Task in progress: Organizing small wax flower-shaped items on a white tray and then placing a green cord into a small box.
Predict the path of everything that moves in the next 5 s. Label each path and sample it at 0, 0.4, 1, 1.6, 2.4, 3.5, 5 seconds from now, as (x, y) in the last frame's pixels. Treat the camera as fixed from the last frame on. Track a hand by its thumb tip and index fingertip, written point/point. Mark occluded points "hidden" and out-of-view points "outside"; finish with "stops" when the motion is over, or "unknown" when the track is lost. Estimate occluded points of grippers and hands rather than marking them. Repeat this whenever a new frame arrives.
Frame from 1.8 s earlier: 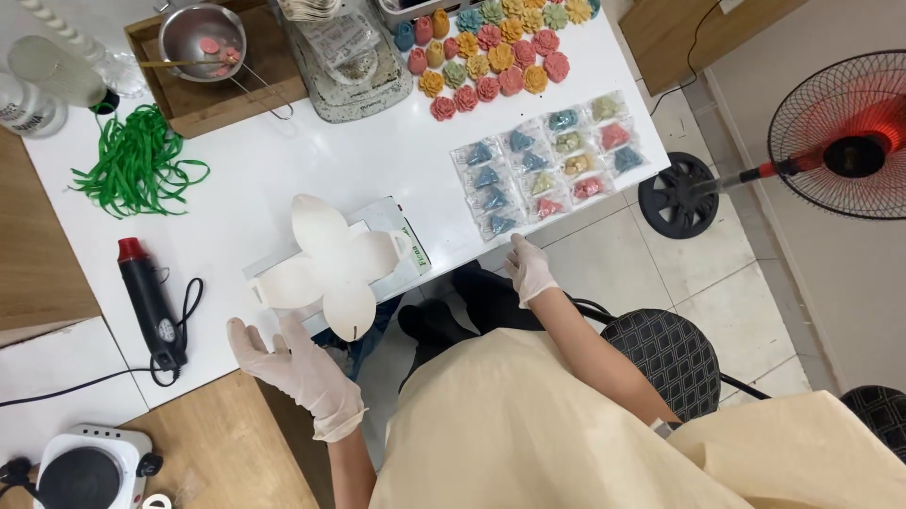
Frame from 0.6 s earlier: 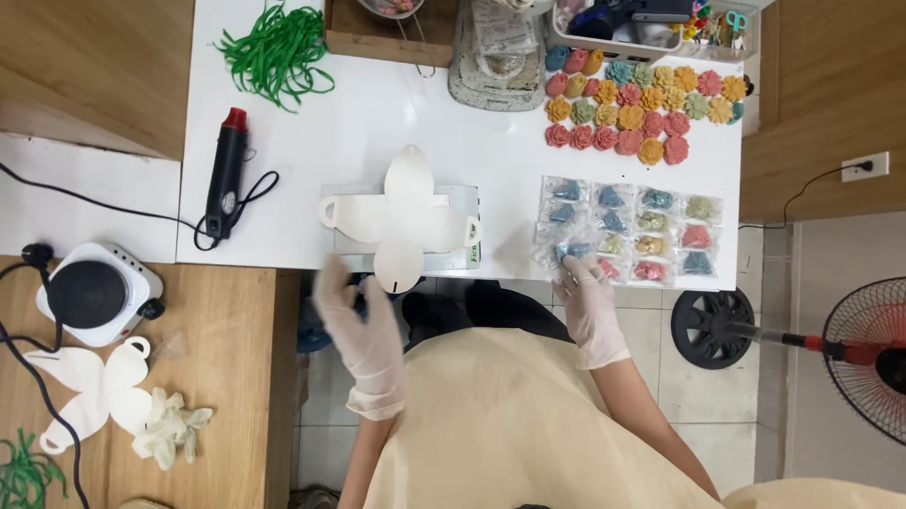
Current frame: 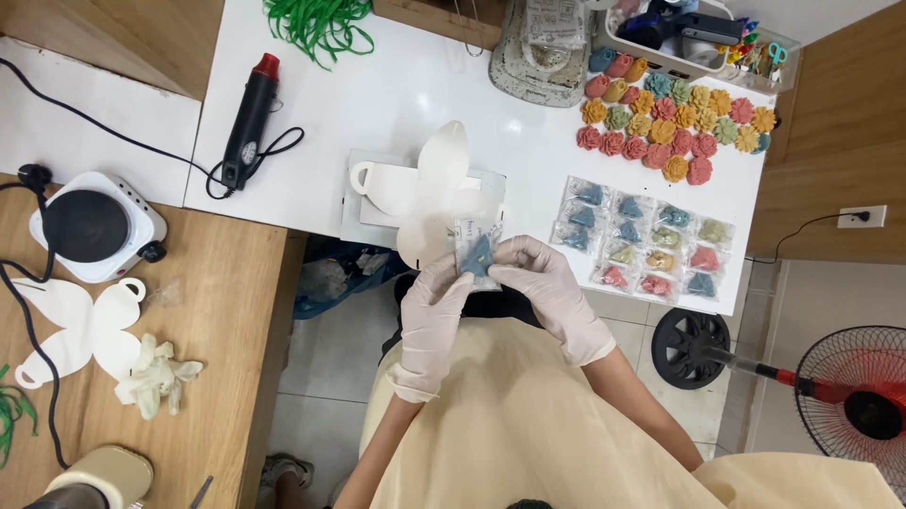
petal-shaped folding paper box, white inside and green outside: (429, 195) (421, 201) (414, 215) (414, 212) (410, 188) (412, 165) (418, 172)
blue wax piece in clear packet: (477, 254) (457, 176) (416, 202) (421, 206) (415, 188) (423, 172) hidden
left hand: (469, 278)/(465, 252) (406, 266)/(397, 243) (391, 261)/(372, 244) (392, 266)/(381, 256) (397, 237)/(325, 252) (412, 176)/(339, 202) (436, 188)/(413, 141)
right hand: (498, 272)/(497, 255) (480, 195)/(470, 169) (433, 202)/(425, 186) (442, 203)/(425, 186) (478, 204)/(489, 193) (430, 175)/(459, 151) (441, 192)/(422, 156)

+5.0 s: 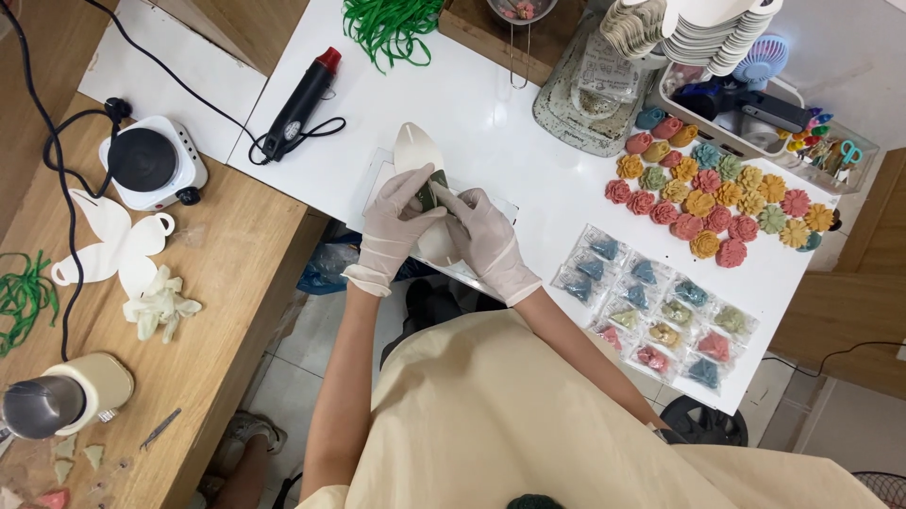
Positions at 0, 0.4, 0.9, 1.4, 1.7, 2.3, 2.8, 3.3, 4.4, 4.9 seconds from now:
petal-shaped folding paper box, white inside and green outside: (429, 198) (435, 197) (435, 196) (436, 207) (432, 209) (436, 211) (442, 219) (437, 226) (425, 244) (424, 244)
left hand: (444, 216)/(433, 168) (444, 219)/(439, 174) (437, 221)/(435, 175) (426, 216)/(417, 187) (413, 236)/(390, 197) (428, 222)/(427, 202) (430, 230)/(428, 212) (428, 234)/(423, 216) (423, 268)/(412, 233) (427, 240)/(422, 222)
right hand: (448, 222)/(436, 184) (449, 217)/(442, 198) (441, 209)/(438, 197) (446, 211)/(441, 202) (449, 214)/(442, 204) (452, 211)/(448, 185) (456, 217)/(452, 197) (454, 221)/(452, 204) (444, 240)/(437, 227) (452, 218)/(437, 213)

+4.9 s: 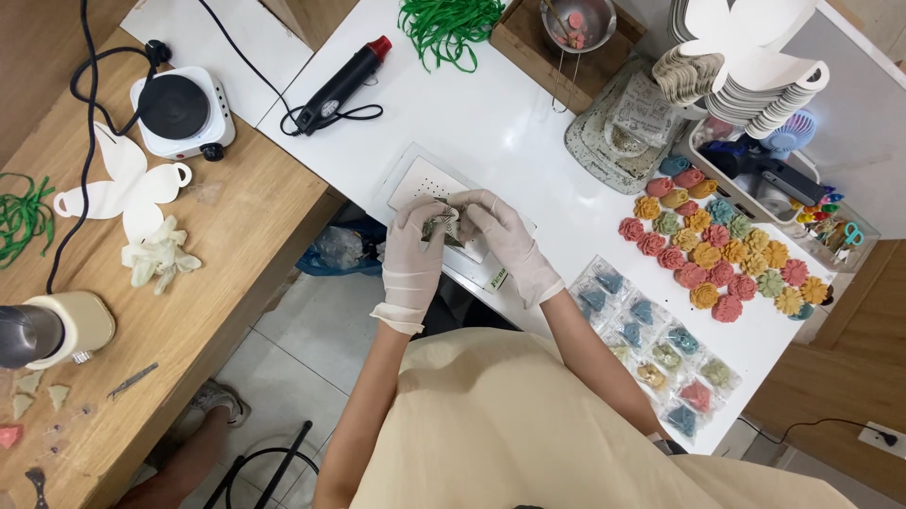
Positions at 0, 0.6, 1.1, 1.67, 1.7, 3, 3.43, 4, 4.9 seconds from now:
green ribbon cord: hidden hidden hidden hidden hidden (549, 231) (534, 285) (487, 245) (464, 264)
left hand: (441, 226)/(441, 208) (444, 222)/(437, 205) (417, 192)/(411, 166) (466, 95)/(466, 87) (466, 94)/(467, 89) (513, 294)/(514, 279) (496, 340)/(490, 337) (458, 259)/(399, 222) (426, 232)/(428, 205)
right hand: (467, 210)/(453, 203) (468, 213)/(471, 202) (473, 229)/(477, 190) (528, 226)/(538, 202) (526, 231)/(538, 208) (582, 193)/(538, 185) (597, 178)/(568, 180) (498, 224)/(489, 234) (462, 229)/(459, 241)

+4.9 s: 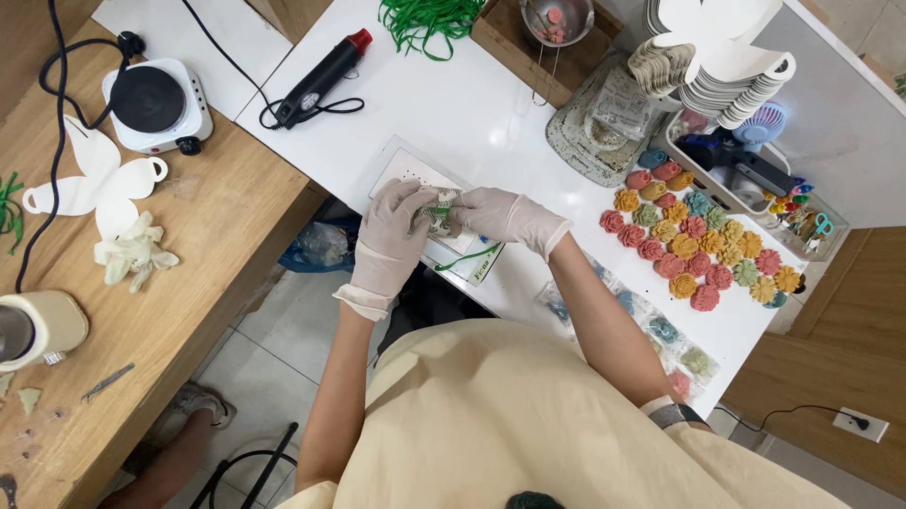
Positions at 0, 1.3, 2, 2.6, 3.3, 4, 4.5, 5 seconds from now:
petal-shaped folding paper box, white inside and green outside: (437, 212) (467, 217) stops
green ribbon cord: (462, 254) (458, 209) (484, 182) (465, 197) (489, 220) (444, 172) (430, 165) (461, 191)
left hand: (426, 222)/(429, 194) (346, 163)/(348, 180) (486, 198)/(479, 177) (481, 196)/(470, 170) (476, 225)/(487, 201) (430, 165)/(438, 160) (441, 204)/(437, 193) (478, 257)/(477, 246)
right hand: (460, 220)/(456, 233) (574, 221)/(558, 215) (490, 182)/(480, 133) (486, 186)/(485, 166) (488, 196)/(484, 196) (482, 186)/(479, 186) (498, 156)/(480, 156) (441, 143)/(430, 146)

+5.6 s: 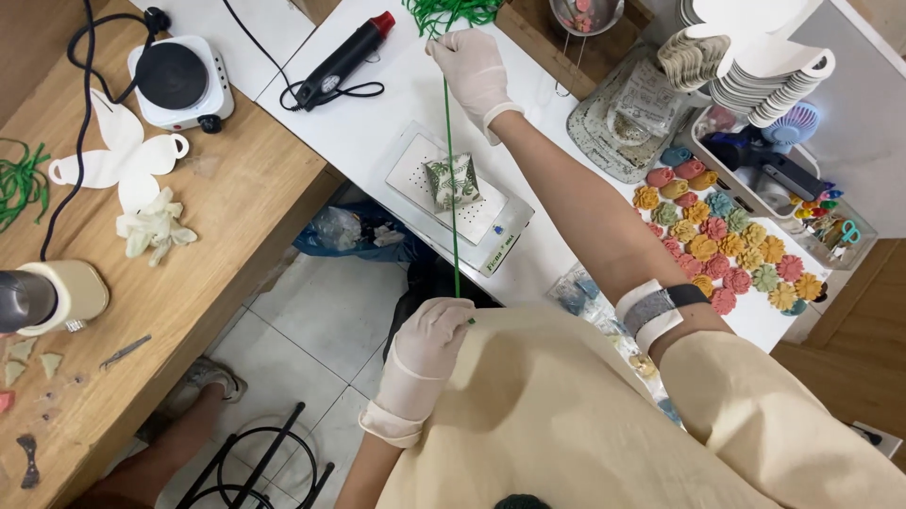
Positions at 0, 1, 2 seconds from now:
petal-shaped folding paper box, white inside and green outside: (452, 181) (452, 181) (473, 212)
green ribbon cord: (452, 181) (462, 195) (473, 205)
left hand: (465, 329)/(468, 315) (413, 222)/(387, 181) (447, 191)/(454, 181)
right hand: (428, 45)/(437, 57) (531, 192)/(554, 161) (484, 187)/(474, 168)

